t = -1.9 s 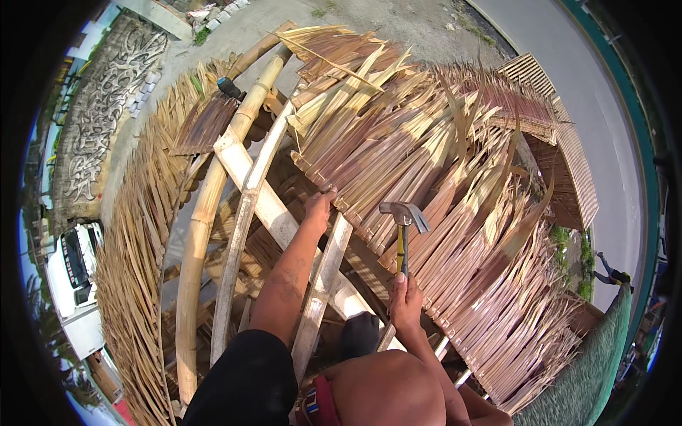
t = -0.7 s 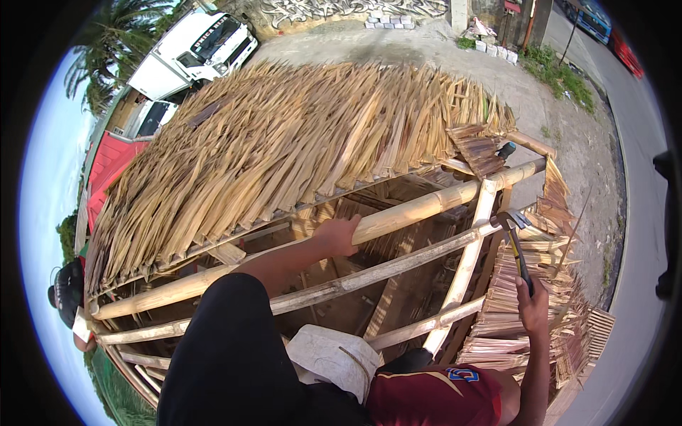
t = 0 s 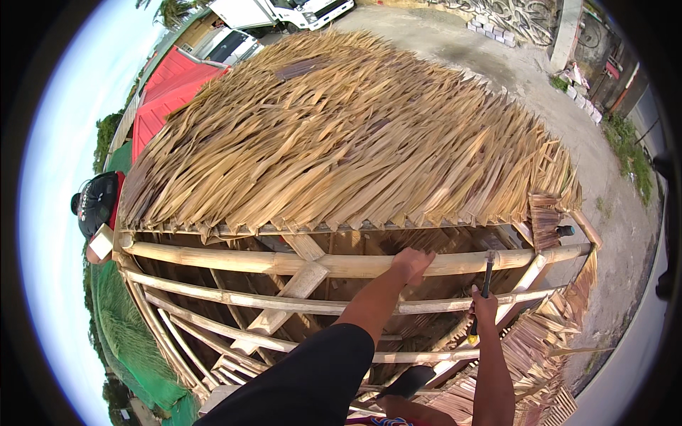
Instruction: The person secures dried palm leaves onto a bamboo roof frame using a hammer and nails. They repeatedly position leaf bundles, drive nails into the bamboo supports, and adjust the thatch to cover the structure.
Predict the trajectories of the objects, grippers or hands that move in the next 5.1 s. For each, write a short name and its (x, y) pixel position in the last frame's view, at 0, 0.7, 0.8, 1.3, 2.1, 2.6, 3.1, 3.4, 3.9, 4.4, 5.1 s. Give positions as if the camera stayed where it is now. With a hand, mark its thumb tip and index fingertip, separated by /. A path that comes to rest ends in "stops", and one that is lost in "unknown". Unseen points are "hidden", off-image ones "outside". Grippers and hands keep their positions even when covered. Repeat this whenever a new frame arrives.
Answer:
claw hammer with yellow and black handle: (486, 285) (462, 256) (446, 251) (369, 226) (336, 225) (357, 216) (348, 222) (329, 236) (341, 249) (154, 300) outside
left hand: (418, 279)/(429, 253) (419, 288)/(427, 271) (416, 285)/(422, 268) (434, 290)/(434, 278) (386, 301)/(381, 289) (236, 306)/(212, 311) (243, 302)/(216, 306) (243, 301)/(217, 306) (301, 267)/(303, 267) outside outside
right hand: (473, 287)/(475, 299) (453, 275)/(462, 275) (442, 266)/(449, 263) (373, 249)/(386, 236) (340, 252)/(344, 235) (361, 242)/(361, 229) (349, 241)/(362, 239) (326, 254)/(335, 253) (345, 274)/(357, 281) (151, 312)/(171, 301) outside

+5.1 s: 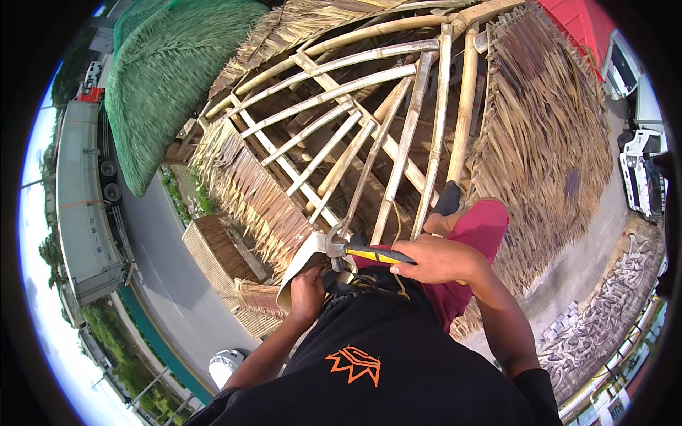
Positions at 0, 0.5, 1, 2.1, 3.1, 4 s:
claw hammer with yellow and black handle: (368, 253) (371, 248) (508, 212) (476, 212) (472, 205) (472, 200)
left hand: (318, 275)/(321, 265) (315, 265)/(316, 262) (427, 162)/(428, 160) (470, 188)/(469, 187) (465, 188)/(463, 188) (504, 179)/(507, 180)
right hand: (393, 269)/(401, 261) (394, 269)/(398, 262) (494, 223)/(489, 229) (469, 213)/(463, 218) (465, 209)/(461, 214) (465, 203)/(458, 207)

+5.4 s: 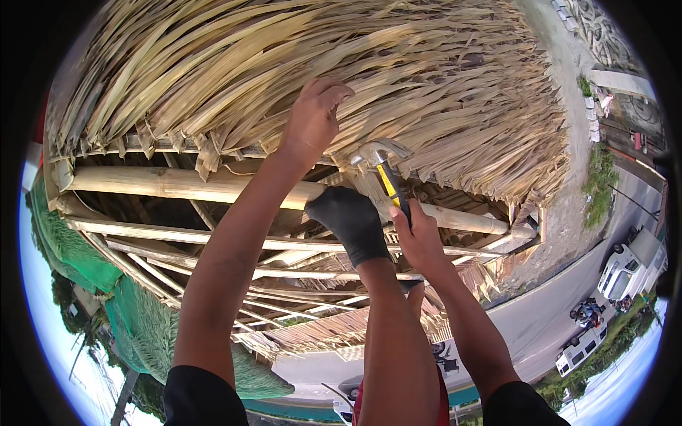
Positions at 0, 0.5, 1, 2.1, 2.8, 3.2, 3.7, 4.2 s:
claw hammer with yellow and black handle: (389, 183) (382, 172) (386, 183) (562, 236) (402, 179) (387, 107) (327, 72) (385, 29)
left hand: (335, 99)/(349, 90) (303, 147)/(307, 136) (331, 156)/(332, 155) (346, 92)/(346, 66) (338, 91)/(341, 68) (151, 137)/(147, 149) (159, 123)/(174, 144) (176, 129)/(189, 143)
right hand: (394, 211)/(404, 219) (396, 213)/(393, 210) (400, 220)/(394, 227) (490, 270)/(462, 248) (402, 214)/(402, 226) (380, 149)/(390, 157) (300, 104)/(332, 95) (369, 50)/(376, 51)

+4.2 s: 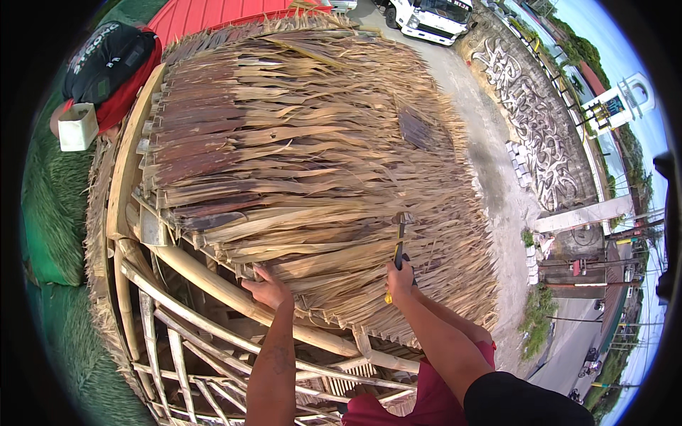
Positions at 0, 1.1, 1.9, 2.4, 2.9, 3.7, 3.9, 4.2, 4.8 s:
claw hammer with yellow and black handle: (400, 250) (413, 155) (371, 282) (373, 269) (408, 316) (392, 307) (390, 310) (394, 305) (400, 297)
short purple-brown palm thatch panel: (418, 128) (412, 133) (391, 245) (388, 243) (412, 278) (423, 269) (421, 271) (427, 276) (435, 274)
left hand: (255, 265)/(253, 276) (241, 337)/(228, 345) (248, 269)/(244, 285) (246, 253)/(238, 270) (233, 239)/(222, 258) (213, 233)/(202, 254) (212, 233)/(199, 253) (223, 230)/(214, 245) (378, 352)/(375, 341)
right hand: (386, 262)/(390, 263) (403, 151)/(403, 149) (357, 292)/(360, 291) (356, 275)/(359, 275) (391, 321)/(394, 320) (377, 317)/(380, 318) (376, 317)/(380, 318) (378, 315)/(382, 315) (391, 304)/(389, 305)

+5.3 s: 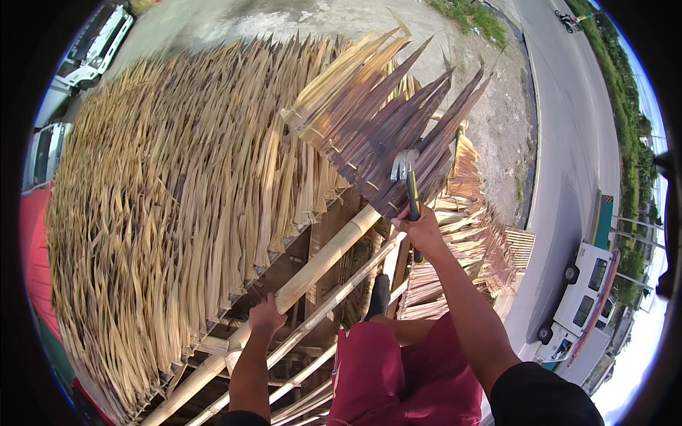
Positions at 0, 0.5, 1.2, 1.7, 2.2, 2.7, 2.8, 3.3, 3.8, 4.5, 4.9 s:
claw hammer with yellow and black handle: (412, 195) (450, 179) (477, 191) (487, 194) (470, 211) (511, 227) (534, 223) (509, 213) (512, 207) (442, 280) (417, 266)
short purple-brown palm thatch panel: (378, 133) (430, 137) (466, 152) (469, 159) (468, 171) (486, 186) (509, 189) (474, 199) (481, 183) (463, 234) (439, 225)
left hand: (284, 314)/(271, 298) (291, 316)/(274, 300) (330, 236)/(329, 219) (351, 192)/(363, 168) (345, 193)/(358, 171) (360, 211)/(352, 201) (405, 184)/(400, 178) (394, 241)/(394, 233) (405, 251)/(404, 249) (430, 150)/(429, 146) (419, 179)/(420, 179)
right hand: (391, 221)/(401, 218) (433, 192)/(438, 191) (466, 198)/(469, 196) (479, 197)/(480, 199) (459, 210)/(461, 214) (497, 226)/(500, 227) (520, 223)/(522, 224) (494, 227)/(497, 224) (496, 215)/(499, 215) (434, 271)/(433, 275) (407, 263)/(408, 267)

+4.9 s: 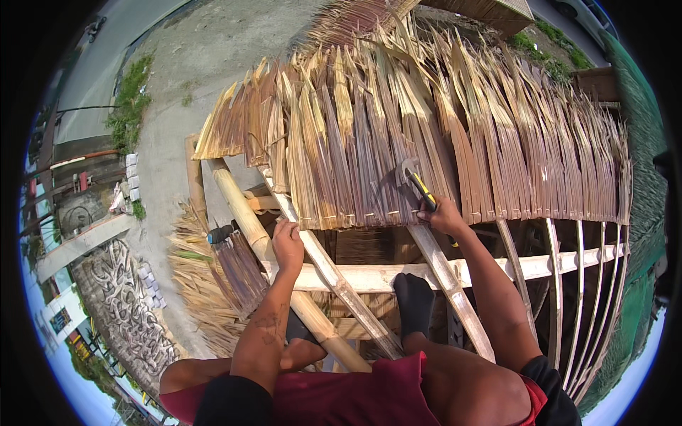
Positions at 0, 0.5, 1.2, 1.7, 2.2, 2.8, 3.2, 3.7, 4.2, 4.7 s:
claw hammer with yellow and black handle: (423, 193) (415, 181) (434, 186) (425, 181) (454, 209) (436, 242) (440, 239) (441, 236) (521, 205) (435, 233)
left hand: (295, 228)/(295, 225) (290, 225)/(291, 219) (309, 227)/(309, 223) (392, 208)/(393, 201) (410, 210)/(411, 207) (408, 213)/(410, 208) (391, 216)/(404, 200) (385, 222)/(401, 201) (387, 219)/(402, 201) (387, 216)/(401, 201)
right hand: (418, 214)/(424, 210) (417, 206)/(422, 195) (429, 212)/(439, 204) (421, 210)/(432, 203) (444, 238)/(440, 242) (432, 265)/(439, 271) (436, 258)/(439, 266) (439, 264)/(441, 270) (484, 249)/(475, 245) (440, 255)/(447, 259)

